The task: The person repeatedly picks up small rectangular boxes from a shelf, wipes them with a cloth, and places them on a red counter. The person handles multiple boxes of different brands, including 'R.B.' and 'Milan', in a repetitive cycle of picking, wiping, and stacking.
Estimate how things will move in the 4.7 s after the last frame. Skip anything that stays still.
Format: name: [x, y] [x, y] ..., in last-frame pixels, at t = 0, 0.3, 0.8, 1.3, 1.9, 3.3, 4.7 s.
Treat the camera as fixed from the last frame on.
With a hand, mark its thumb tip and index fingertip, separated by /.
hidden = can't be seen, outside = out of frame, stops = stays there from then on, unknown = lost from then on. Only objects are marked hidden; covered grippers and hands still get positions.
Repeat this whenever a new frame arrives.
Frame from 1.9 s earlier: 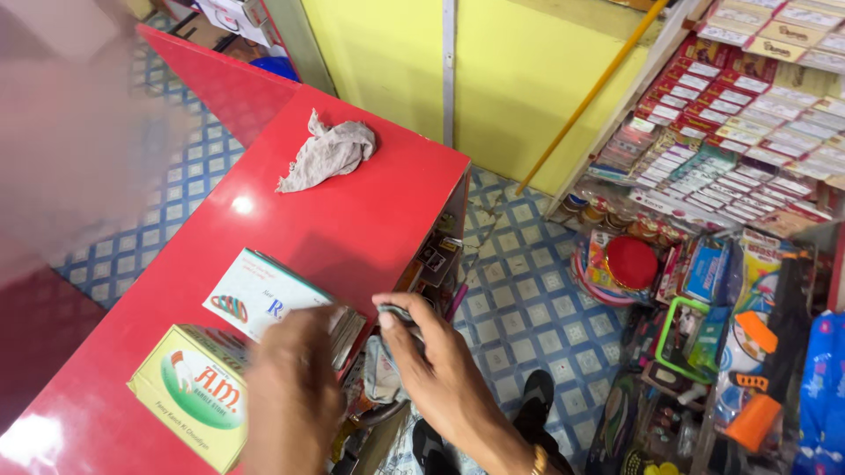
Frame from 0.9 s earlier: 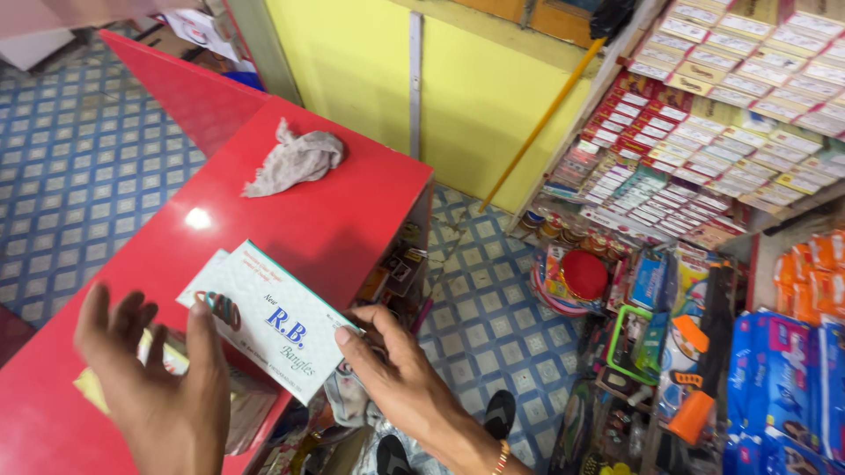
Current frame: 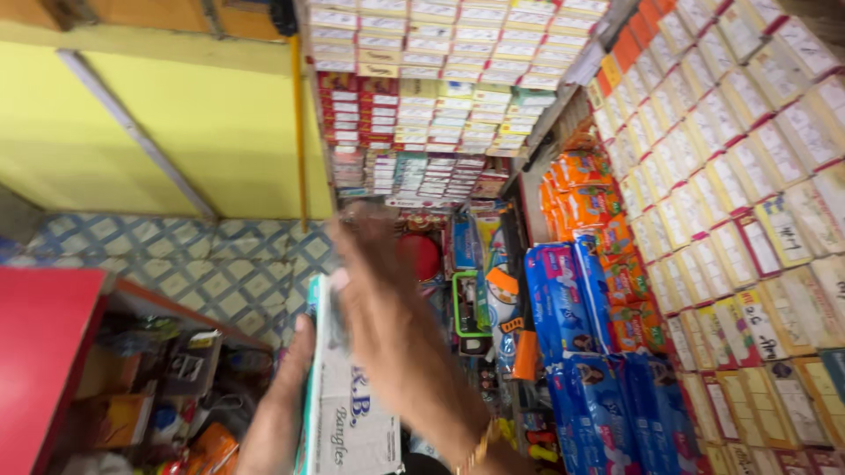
white and teal R.B. Bangles box: [351, 389] [379, 326] [385, 179] [412, 150] [423, 167] [449, 133] [431, 103]
small grey wiping cloth: [338, 314] [377, 279] [415, 186] [380, 190] hidden hidden [445, 130]
left hand: [305, 324]/[363, 324] [352, 256]/[399, 256] [364, 129]/[415, 149] [413, 130]/[443, 175] [440, 144]/[444, 144] [403, 76]/[452, 115] [394, 72]/[424, 83]
right hand: [345, 293]/[338, 231] [382, 256]/[376, 198] [435, 176]/[455, 147] [391, 174]/[410, 134] [489, 137]/[522, 71] [421, 240]/[420, 203] [466, 164]/[449, 117]

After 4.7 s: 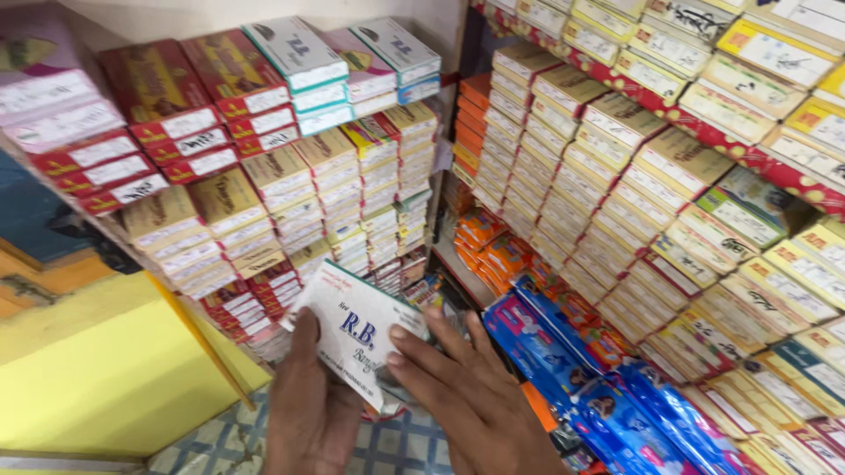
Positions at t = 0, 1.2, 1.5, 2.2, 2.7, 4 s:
white and teal R.B. Bangles box: [357, 330] [260, 164] [143, 73] [131, 50] [132, 47] hidden
small grey wiping cloth: [393, 383] [262, 226] [235, 194] [231, 181] [252, 162] outside
left hand: [305, 315]/[336, 302] [171, 125]/[157, 120] [135, 148]/[76, 45] [149, 130]/[123, 70] [153, 125]/[121, 57] outside
right hand: [429, 402]/[392, 372] [333, 190]/[325, 160] [188, 85]/[190, 76] [181, 101]/[191, 90] [223, 136]/[245, 137] outside

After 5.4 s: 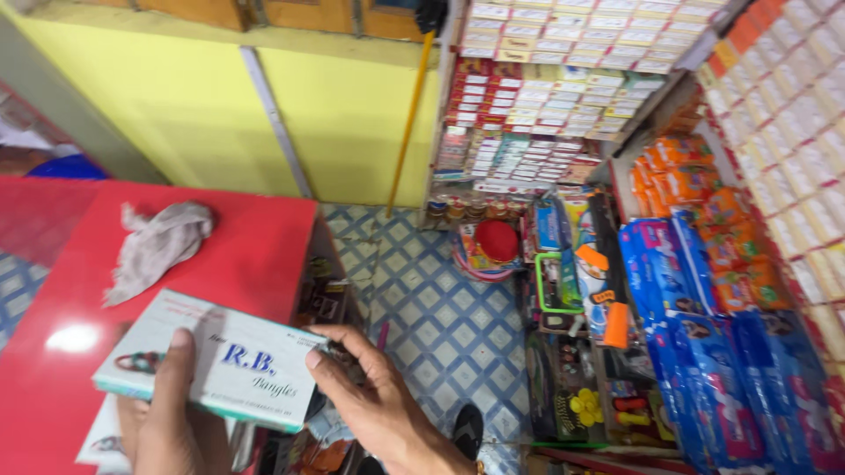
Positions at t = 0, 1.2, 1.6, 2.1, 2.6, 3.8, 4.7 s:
white and teal R.B. Bangles box: [218, 359] [551, 208] [563, 190] [617, 142] [628, 194] [649, 174] [614, 193]
small grey wiping cloth: [330, 409] hidden hidden [604, 140] hidden [727, 145] hidden
left hand: [173, 346]/[148, 318] [544, 176]/[565, 189] [585, 147]/[609, 171] [617, 97]/[631, 125] [659, 139]/[672, 171] [662, 127]/[667, 159] [619, 147]/[636, 167]
right hand: [311, 361]/[305, 342] [564, 204]/[563, 155] [586, 170]/[595, 136] [606, 144]/[616, 109] [685, 143]/[681, 113] [739, 138]/[730, 125] [682, 132]/[683, 103]

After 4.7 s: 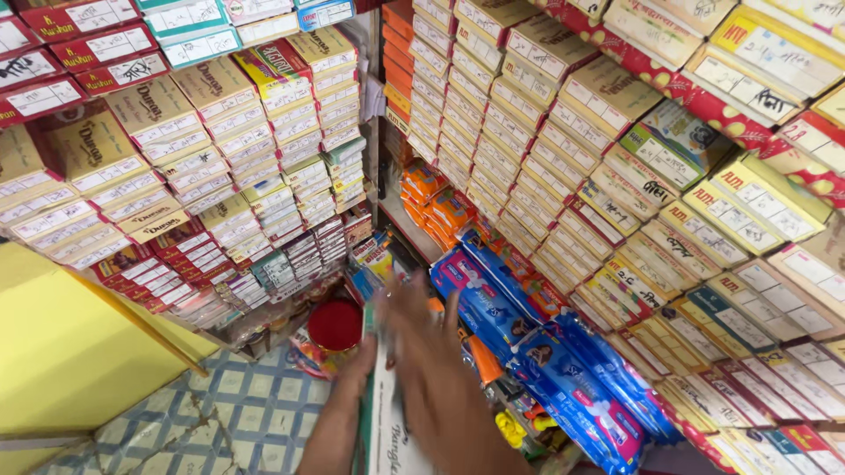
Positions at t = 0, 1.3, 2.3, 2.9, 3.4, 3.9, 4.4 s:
white and teal R.B. Bangles box: [385, 402] [403, 391] [376, 396] [367, 406] [331, 352] [295, 217] outside
small grey wiping cloth: hidden [488, 411] [346, 442] [428, 424] [340, 290] [258, 165] [183, 49]
left hand: [357, 344]/[394, 339] [367, 353]/[391, 342] [327, 444]/[354, 383] [326, 357]/[368, 362] [259, 309]/[319, 289] [229, 151]/[237, 158] [97, 55]/outside
right hand: [395, 358]/[377, 314] [501, 383]/[485, 346] [346, 468]/[320, 445] [439, 416]/[408, 387] [339, 400]/[366, 345] [355, 250]/[361, 211] outside

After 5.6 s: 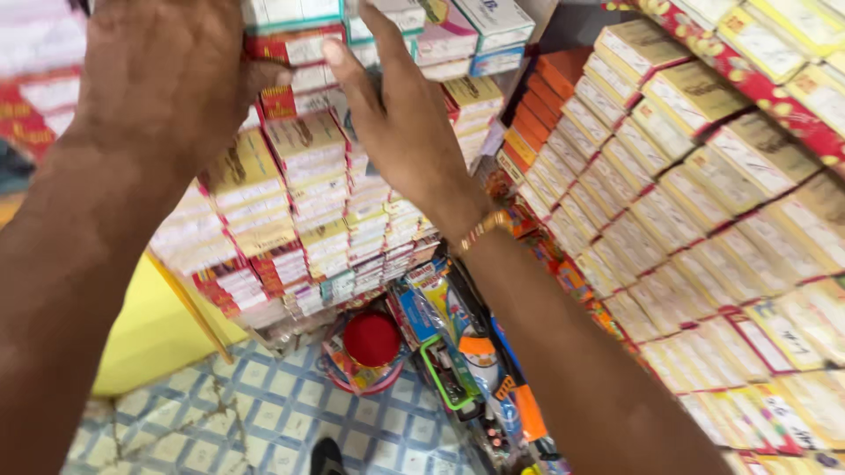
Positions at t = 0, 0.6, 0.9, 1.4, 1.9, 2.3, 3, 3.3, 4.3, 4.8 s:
small grey wiping cloth: [363, 125] outside outside outside outside outside hidden hidden outside outside
left hand: [301, 87]/[244, 39] outside outside outside outside unknown
right hand: [338, 65]/[365, 22] outside outside outside outside outside outside outside outside outside

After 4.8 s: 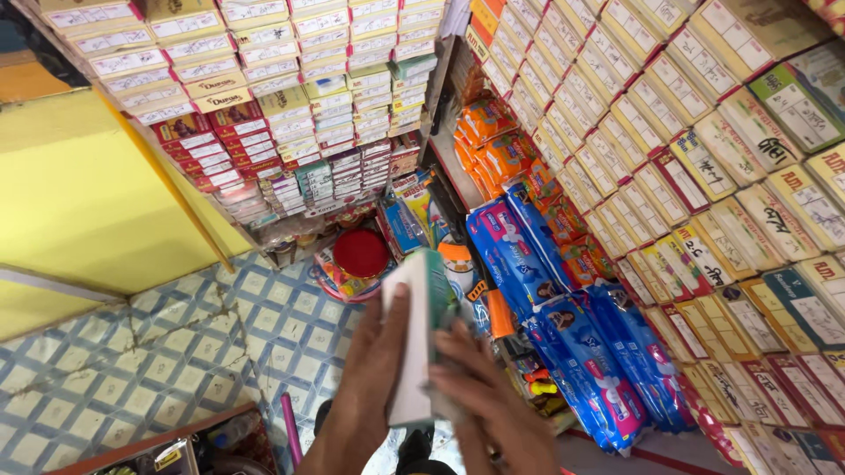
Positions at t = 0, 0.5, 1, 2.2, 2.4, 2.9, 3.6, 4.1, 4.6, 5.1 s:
white and teal R.B. Bangles box: [417, 336] [431, 365] [428, 384] [400, 353] [366, 334] [375, 312] [306, 316] [310, 175] outside outside
small grey wiping cloth: [449, 389] [451, 341] [452, 292] [451, 282] [413, 385] [371, 381] [372, 277] [424, 269] [447, 59] outside
left hand: [403, 297]/[427, 291] [415, 302]/[429, 294] [439, 374]/[454, 328] [385, 315]/[406, 326] [351, 314]/[379, 306] [350, 288]/[370, 292] [277, 254]/[332, 249] [285, 124]/[298, 122] outside outside
right hand: [455, 400]/[433, 364] [462, 350]/[437, 328] [466, 308]/[448, 279] [457, 321]/[436, 277] [446, 386]/[403, 359] [358, 457]/[337, 431] [379, 283]/[373, 236] [443, 246]/[416, 231] [414, 32]/[409, 11] outside

